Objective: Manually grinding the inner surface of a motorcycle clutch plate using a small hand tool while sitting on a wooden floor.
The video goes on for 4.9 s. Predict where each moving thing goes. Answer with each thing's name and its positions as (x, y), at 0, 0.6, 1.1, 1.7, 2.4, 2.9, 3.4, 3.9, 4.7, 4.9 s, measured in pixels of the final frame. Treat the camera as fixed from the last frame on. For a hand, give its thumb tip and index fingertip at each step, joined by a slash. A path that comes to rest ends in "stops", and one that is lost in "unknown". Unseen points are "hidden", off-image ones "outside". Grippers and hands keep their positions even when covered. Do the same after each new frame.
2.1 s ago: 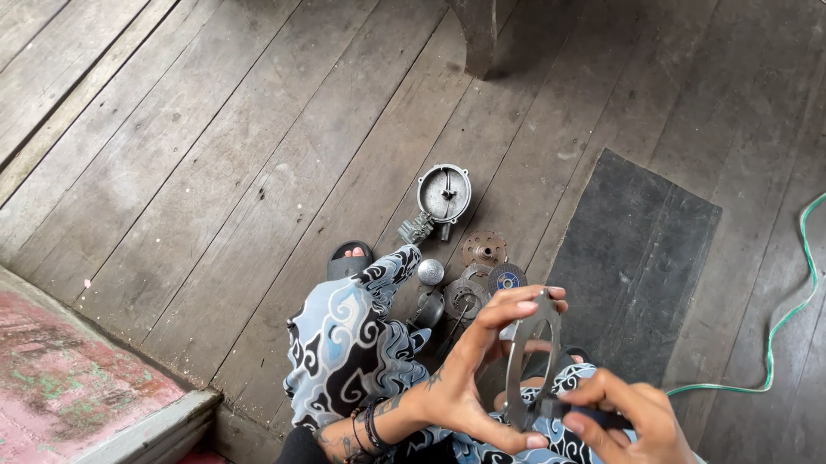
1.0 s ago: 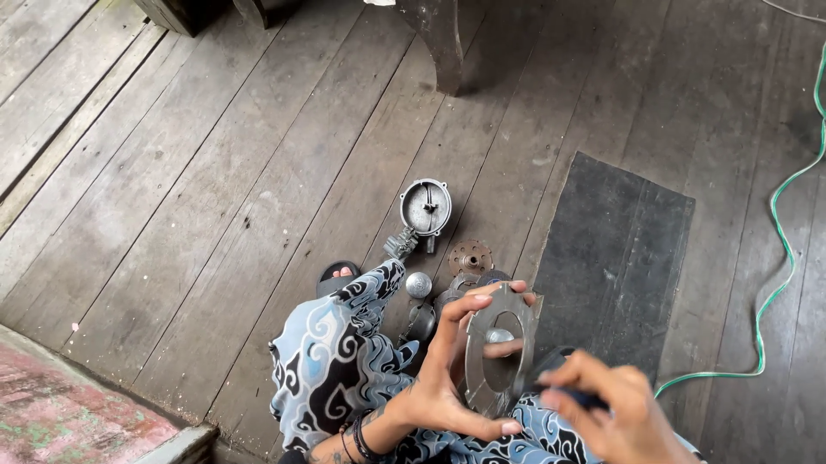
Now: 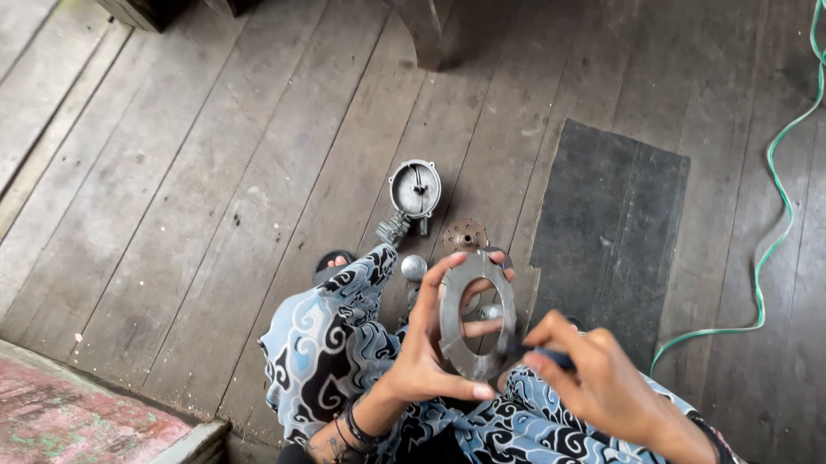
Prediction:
ring-shaped steel clutch plate: (478, 317) (478, 336) (484, 349) (475, 347) (472, 364) (472, 359) (465, 361) (476, 379) (499, 392) (494, 366)
small blue-handled wire brush: (542, 356) (554, 347) (542, 378) (530, 396) (561, 357) (534, 401) (548, 373) (554, 376) (565, 357) (587, 324)
left hand: (487, 398)/(464, 257) (473, 430)/(466, 273) (495, 431)/(469, 307) (487, 439)/(459, 294) (499, 401)/(460, 311) (483, 409)/(460, 313) (480, 415)/(447, 303) (469, 434)/(469, 329) (484, 463)/(491, 359) (497, 452)/(486, 319)
right hand: (530, 363)/(535, 354) (541, 358)/(546, 351) (525, 392)/(535, 379) (518, 408)/(531, 393) (549, 367)/(555, 352) (518, 411)/(533, 398) (527, 389)/(538, 377) (531, 387)/(546, 380) (552, 365)/(554, 346) (584, 340)/(599, 304)

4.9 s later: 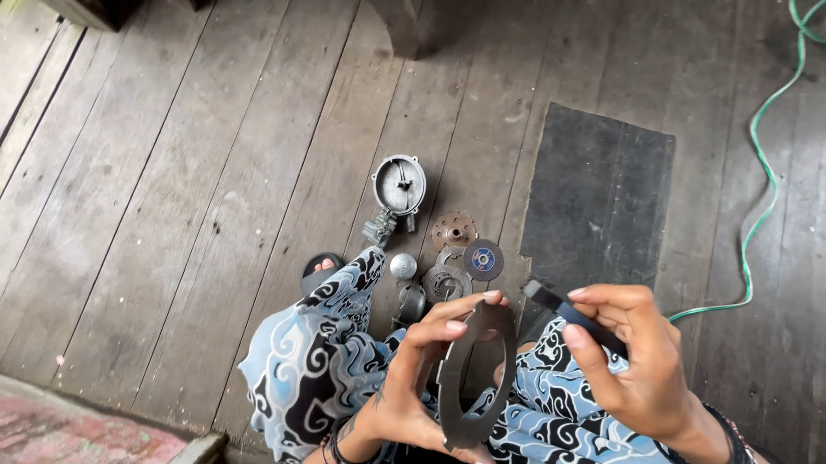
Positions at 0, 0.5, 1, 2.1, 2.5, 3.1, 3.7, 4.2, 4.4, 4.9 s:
ring-shaped steel clutch plate: (478, 375) (492, 384) (485, 370) (485, 389) (488, 398) (486, 389) (491, 393) (481, 381) (493, 394) (436, 337)
small blue-handled wire brush: (574, 318) (552, 335) (524, 364) (506, 451) (515, 435) (504, 450) (522, 422) (516, 404) (536, 367) (500, 395)
left hand: (486, 463)/(466, 328) outside/(506, 333) (499, 453)/(496, 305) outside/(503, 329) outside/(512, 333) outside/(504, 336) outside/(509, 332) outside/(499, 319) outside/(511, 329) (449, 431)/(425, 265)
right hand: (572, 334)/(585, 297) (541, 341)/(540, 312) (506, 384)/(509, 365) (506, 447)/(507, 437) (516, 439)/(514, 419) (505, 455)/(503, 437) (522, 434)/(522, 404) (509, 417)/(510, 401) (525, 385)/(530, 373) (507, 404)/(502, 383)

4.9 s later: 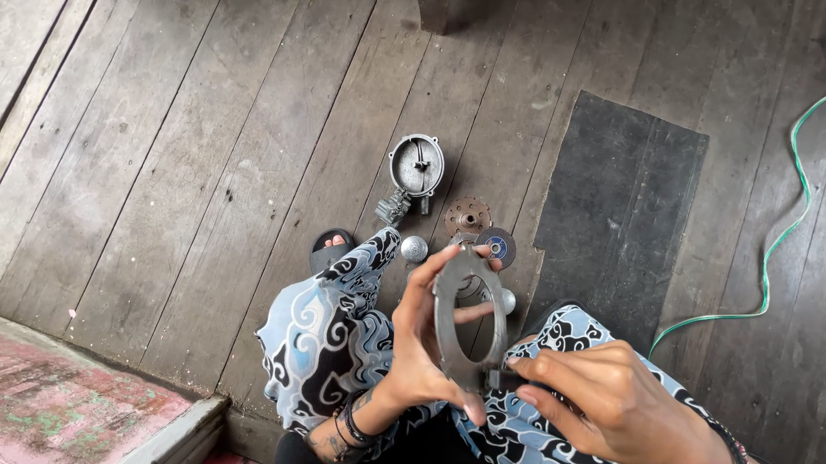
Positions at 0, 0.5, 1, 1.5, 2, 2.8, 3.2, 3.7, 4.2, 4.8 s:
ring-shaped steel clutch plate: (470, 321) (517, 343) (518, 375) (522, 375) (528, 381) (525, 379) (521, 370) (491, 324) (557, 309) (530, 388)
small blue-handled wire brush: (523, 383) (550, 386) (554, 369) (571, 323) (571, 330) (543, 406) (543, 403) (557, 377) (640, 322) (618, 345)
left hand: (480, 416)/(460, 246) (520, 433)/(531, 280) (510, 460)/(541, 313) (508, 459)/(551, 329) (514, 463)/(554, 339) outside/(551, 330) outside/(548, 319) (457, 382)/(485, 250) (500, 362)/(516, 323) (488, 456)/(547, 311)
right hand: (529, 392)/(526, 371) (537, 390)/(541, 371) (546, 379)/(549, 365) (570, 341)/(581, 336) (567, 348)/(580, 352) (545, 422)/(553, 419) (535, 412)/(547, 408) (530, 432)/(537, 324) (627, 300)/(603, 305) (581, 349)/(583, 349)

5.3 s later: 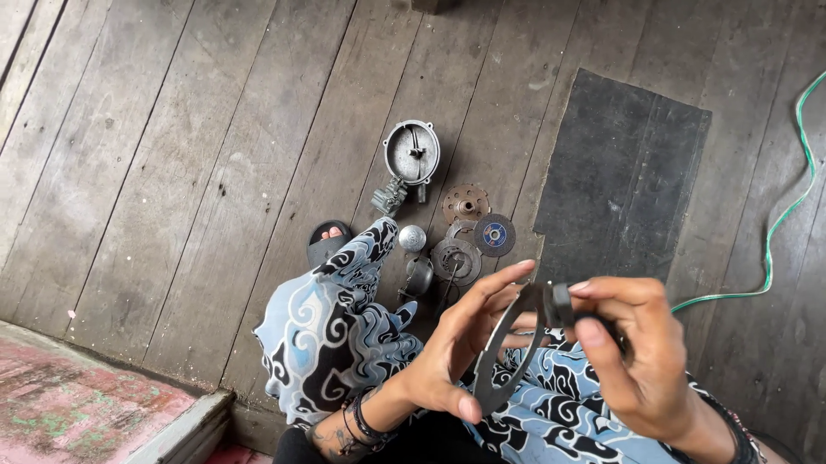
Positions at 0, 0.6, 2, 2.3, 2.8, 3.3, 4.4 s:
ring-shaped steel clutch plate: (508, 351) (513, 346) (510, 346) (528, 355) (536, 366) (529, 377) (519, 375)
small blue-handled wire brush: (581, 317) (537, 361) (555, 337) (569, 324) (573, 337) (562, 371) (536, 393)
left hand: (476, 417)/(529, 264) (499, 425)/(539, 272) (509, 433)/(516, 257) (525, 443)/(536, 278) (524, 454)/(547, 296) (517, 463)/(547, 296) (515, 456)/(530, 299)
right hand: (587, 326)/(592, 286) (541, 372)/(539, 351) (552, 337)/(561, 276) (562, 325)/(570, 268) (572, 337)/(583, 293) (565, 386)/(578, 355) (545, 411)/(549, 389)

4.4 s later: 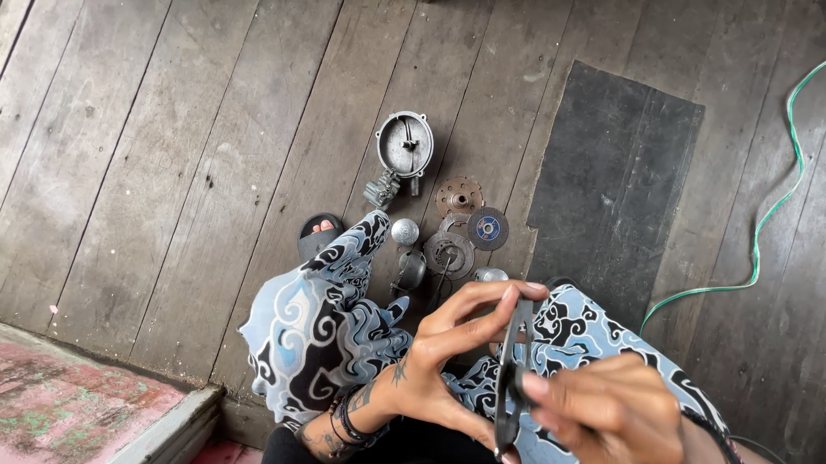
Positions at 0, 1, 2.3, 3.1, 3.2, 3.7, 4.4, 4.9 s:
ring-shaped steel clutch plate: (512, 374) (518, 373) (514, 360) (513, 366) (514, 365) (513, 365) (526, 362) (527, 365)
small blue-handled wire brush: (529, 391) (532, 379) (527, 371) (532, 356) (547, 314) (539, 331) (552, 322) (540, 373)
left hand: (508, 455)/(524, 296) (510, 457)/(532, 300) (517, 436)/(536, 289) (515, 442)/(535, 296) (517, 440)/(534, 297) (518, 440)/(535, 291) (532, 449)/(544, 290) (528, 451)/(545, 297)
right hand: (538, 409)/(542, 387) (547, 390)/(550, 373) (538, 385)/(541, 368) (536, 376)/(547, 364) (552, 332)/(561, 301) (545, 356)/(552, 328) (559, 338)/(572, 311) (554, 383)/(559, 380)

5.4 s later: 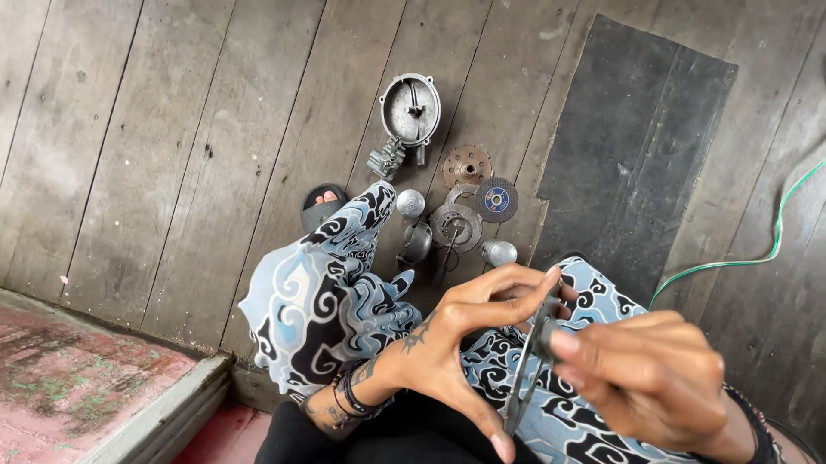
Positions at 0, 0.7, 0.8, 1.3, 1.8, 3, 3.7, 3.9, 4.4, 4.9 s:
ring-shaped steel clutch plate: (532, 358) (526, 345) (530, 343) (515, 326) (521, 326) (523, 360) (530, 356) (528, 358) (517, 351) (522, 356)
small blue-handled wire brush: (552, 345) (532, 377) (576, 347) (532, 362) (561, 374) (576, 340) (567, 325) (566, 321) (557, 326) (527, 399)
left hand: (506, 458)/(564, 282) (495, 439)/(559, 274) (507, 431)/(559, 274) (498, 415)/(551, 266) (514, 415)/(543, 235) (496, 451)/(557, 283) (515, 442)/(557, 271) (510, 442)/(557, 271) (506, 437)/(546, 259) (506, 444)/(552, 266)
right hand: (563, 362)/(569, 346) (545, 390)/(556, 377) (556, 352)/(579, 328) (527, 375)/(538, 353) (543, 378)/(560, 350) (564, 347)/(591, 324) (567, 340)/(590, 312) (568, 339)/(593, 311) (554, 343)/(567, 316) (540, 411)/(542, 389)

